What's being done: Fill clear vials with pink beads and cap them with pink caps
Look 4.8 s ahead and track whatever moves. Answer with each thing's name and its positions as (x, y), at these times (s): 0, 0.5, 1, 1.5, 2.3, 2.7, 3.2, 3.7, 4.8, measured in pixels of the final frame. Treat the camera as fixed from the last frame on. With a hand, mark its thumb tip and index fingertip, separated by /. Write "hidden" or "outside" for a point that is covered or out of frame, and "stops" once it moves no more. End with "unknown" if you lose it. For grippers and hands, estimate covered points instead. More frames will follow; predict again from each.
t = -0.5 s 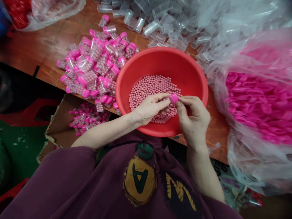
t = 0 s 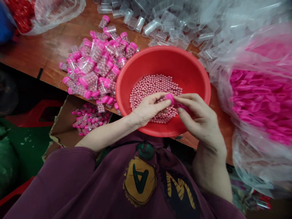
bead-filled vial with pink cap: (167, 100) (169, 100) (168, 101) (167, 102) (164, 90) hidden hidden hidden hidden
thin metal tweezers: hidden hidden hidden hidden hidden (178, 104) (176, 97) (182, 100) (201, 109)
left hand: (174, 100)/(173, 99) (181, 100)/(175, 101) (182, 100)/(175, 101) (173, 102)/(174, 104) (171, 89)/(169, 90) (136, 25)/(140, 22) (161, 53)/(165, 32) (176, 17)/(178, 17) (178, 50)/(184, 48)
right hand: (176, 108)/(171, 97) (162, 108)/(171, 93) (158, 107)/(167, 99) (156, 108)/(166, 94) (161, 109)/(176, 86) (177, 109)/(178, 105) (183, 109)/(180, 103) (187, 108)/(183, 105) (188, 109)/(183, 106)

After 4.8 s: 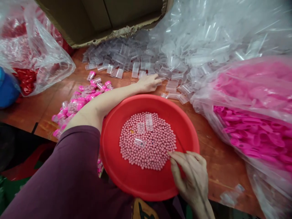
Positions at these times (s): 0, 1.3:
empty clear vial: (140, 143) (149, 157)
left hand: (155, 87)/(161, 83) (139, 157)/(139, 152)
right hand: (174, 157)/(167, 156) (151, 167)/(146, 153)

